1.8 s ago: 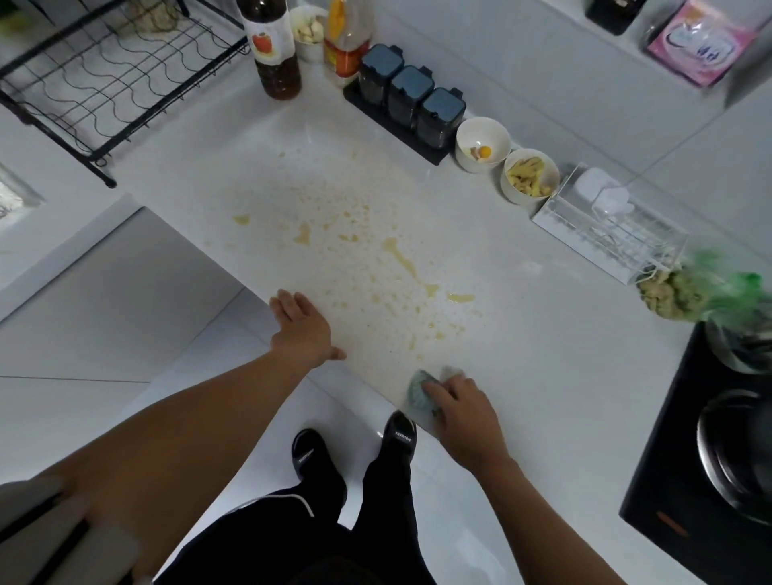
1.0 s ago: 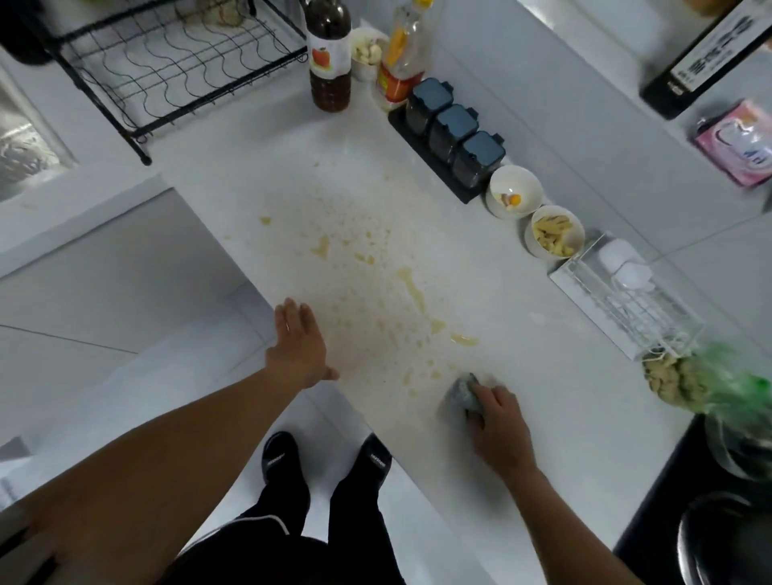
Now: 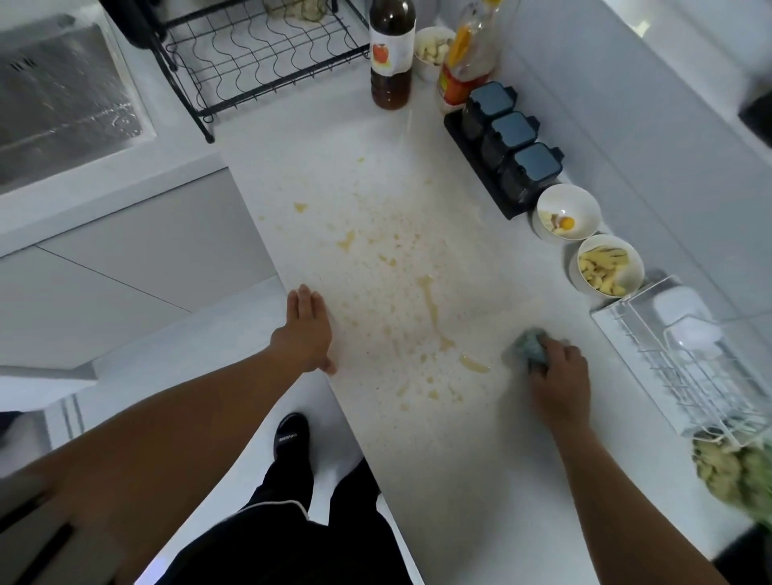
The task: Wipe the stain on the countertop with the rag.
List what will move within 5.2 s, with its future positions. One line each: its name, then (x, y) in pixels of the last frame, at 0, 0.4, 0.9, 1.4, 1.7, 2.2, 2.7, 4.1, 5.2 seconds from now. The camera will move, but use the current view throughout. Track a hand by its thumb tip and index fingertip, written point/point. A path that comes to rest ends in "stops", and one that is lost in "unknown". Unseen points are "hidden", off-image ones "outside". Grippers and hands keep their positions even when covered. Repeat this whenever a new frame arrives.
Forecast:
blue-green rag: (531, 349) (512, 363) (504, 378) (481, 388) (475, 395) (418, 409) (380, 425) (553, 326) (492, 361)
right hand: (540, 369)/(546, 346) (521, 384)/(529, 363) (510, 400)/(517, 379) (486, 409)/(495, 390) (480, 418)/(491, 397) (430, 428)/(433, 403) (395, 445)/(396, 418) (553, 348)/(570, 335) (494, 385)/(506, 365)

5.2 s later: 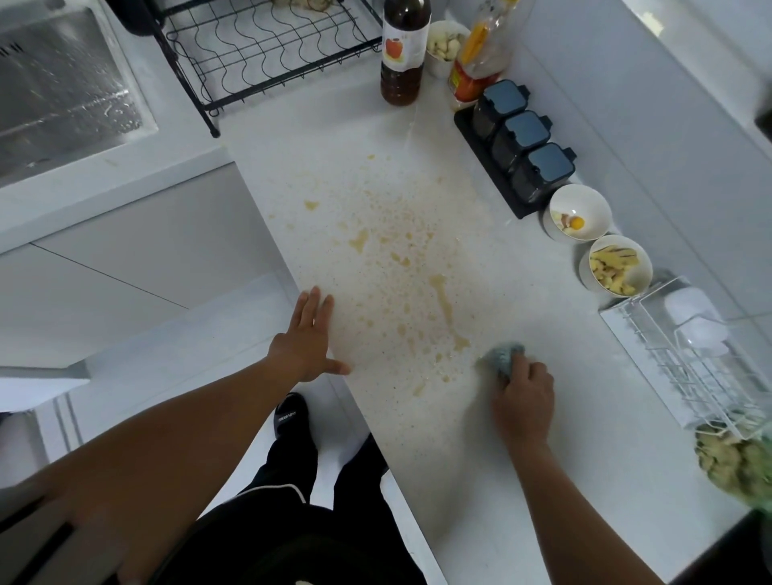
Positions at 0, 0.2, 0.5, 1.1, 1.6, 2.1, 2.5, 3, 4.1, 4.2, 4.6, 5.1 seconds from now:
blue-green rag: (505, 359) (514, 363) (494, 368) (444, 380) (431, 386) (426, 389) (384, 410) (392, 405) (518, 310) (546, 307) (510, 322) (505, 330)
left hand: (347, 373)/(324, 295) (346, 373)/(325, 294) (346, 374)/(325, 295) (347, 373)/(325, 294) (345, 374)/(325, 294) (346, 373)/(325, 295) (349, 370)/(327, 294) (325, 318)/(300, 254) (312, 302)/(291, 236) stops
right hand: (507, 383)/(519, 363) (513, 387)/(526, 371) (497, 388)/(505, 373) (452, 398)/(458, 379) (434, 407)/(441, 384) (424, 413)/(435, 391) (392, 428)/(399, 403) (399, 427)/(403, 401) (533, 324)/(540, 305) (546, 328)/(565, 313) (514, 338)/(528, 321) (507, 350)/(518, 335)

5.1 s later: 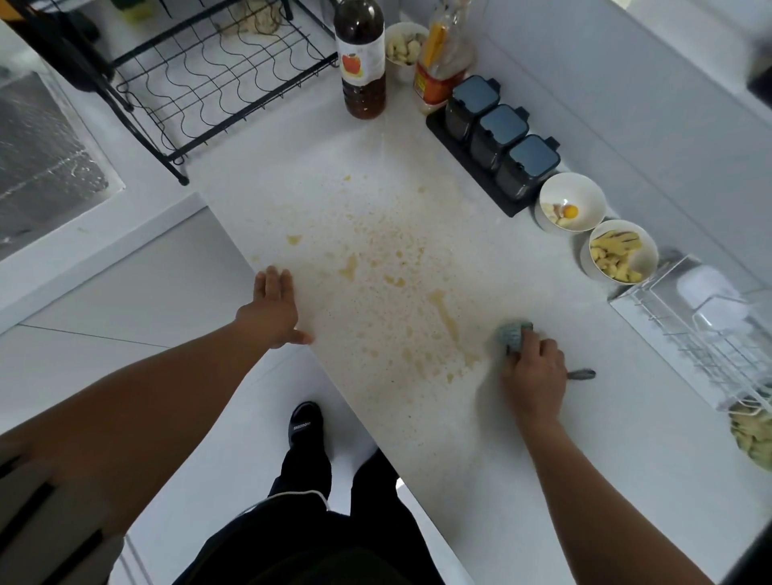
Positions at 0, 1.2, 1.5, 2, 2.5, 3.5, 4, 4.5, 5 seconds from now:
blue-green rag: (514, 337) (466, 366) (459, 373) (431, 392) (428, 398) (561, 288) (531, 309) (504, 321) (464, 338)
right hand: (520, 357)/(528, 340) (473, 384)/(481, 364) (462, 393)/(472, 372) (432, 414)/(442, 389) (421, 423)/(433, 399) (565, 304)/(579, 296) (532, 329)/(545, 315) (511, 342)/(520, 320) (473, 357)/(480, 333)

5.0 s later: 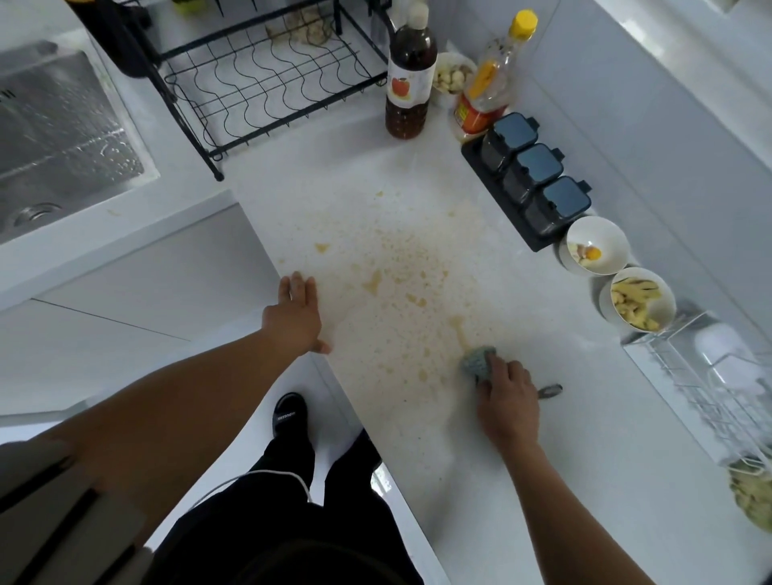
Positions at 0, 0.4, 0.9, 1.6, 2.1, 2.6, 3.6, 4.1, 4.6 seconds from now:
blue-green rag: (478, 364) (465, 371) (462, 376) (401, 406) (358, 433) (564, 307) (474, 342) (468, 347) (461, 349)
right hand: (486, 384)/(494, 361) (470, 392)/(480, 369) (461, 397)/(473, 378) (412, 427)/(415, 397) (369, 451)/(366, 425) (566, 322)/(576, 319) (485, 359)/(490, 337) (475, 367)/(482, 347) (468, 368)/(476, 350)

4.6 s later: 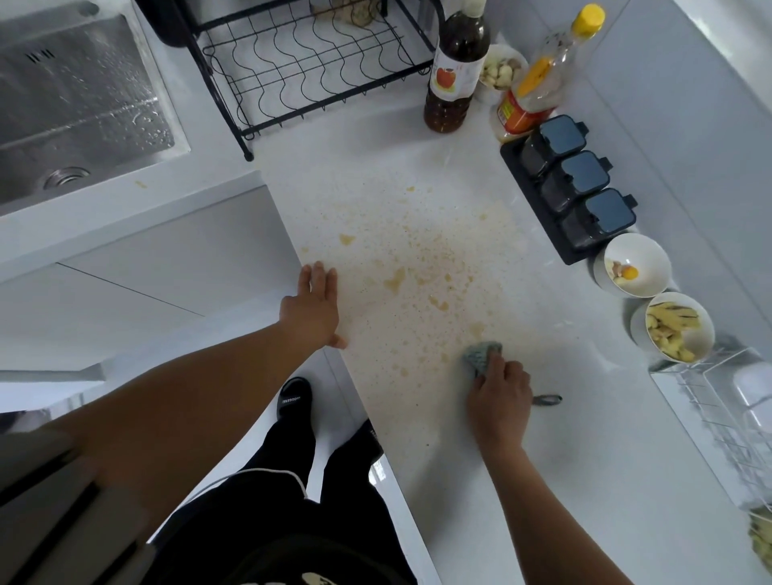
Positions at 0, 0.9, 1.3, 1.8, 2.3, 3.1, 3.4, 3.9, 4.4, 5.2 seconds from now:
blue-green rag: (480, 358) (425, 379) (424, 382) (394, 389) (594, 311) (508, 319) (499, 326) (484, 331) (474, 338) (450, 345)
right hand: (485, 379)/(495, 362) (434, 395)/(440, 373) (424, 406)/(436, 380) (402, 413)/(407, 383) (594, 327)/(607, 326) (517, 337)/(524, 317) (510, 343)/(519, 323) (494, 352)/(502, 329) (483, 359)/(491, 337) (458, 366)/(466, 343)

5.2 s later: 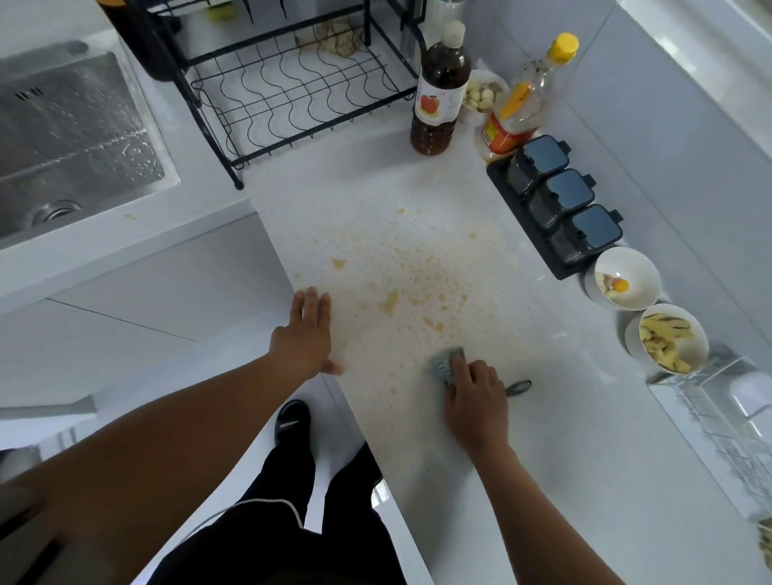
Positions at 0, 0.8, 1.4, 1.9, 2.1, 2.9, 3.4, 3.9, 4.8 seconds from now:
blue-green rag: (446, 365) (389, 390) (350, 394) (446, 360) (551, 320) (493, 307) (470, 316) (459, 325) (478, 329)
left hand: (341, 370)/(323, 293) (342, 371)/(321, 295) (300, 308)/(270, 236) (310, 313)/(271, 236) (311, 314)/(272, 236) (310, 312)/(272, 233) (311, 312)/(273, 233) (311, 311)/(273, 230) (310, 308)/(275, 223)
right hand: (455, 386)/(462, 363) (399, 409)/(402, 383) (358, 424)/(362, 390) (451, 384)/(463, 356) (552, 339)/(565, 331) (500, 323)/(509, 303) (482, 333)/(487, 311) (467, 343)/(475, 322) (474, 345)/(491, 331)

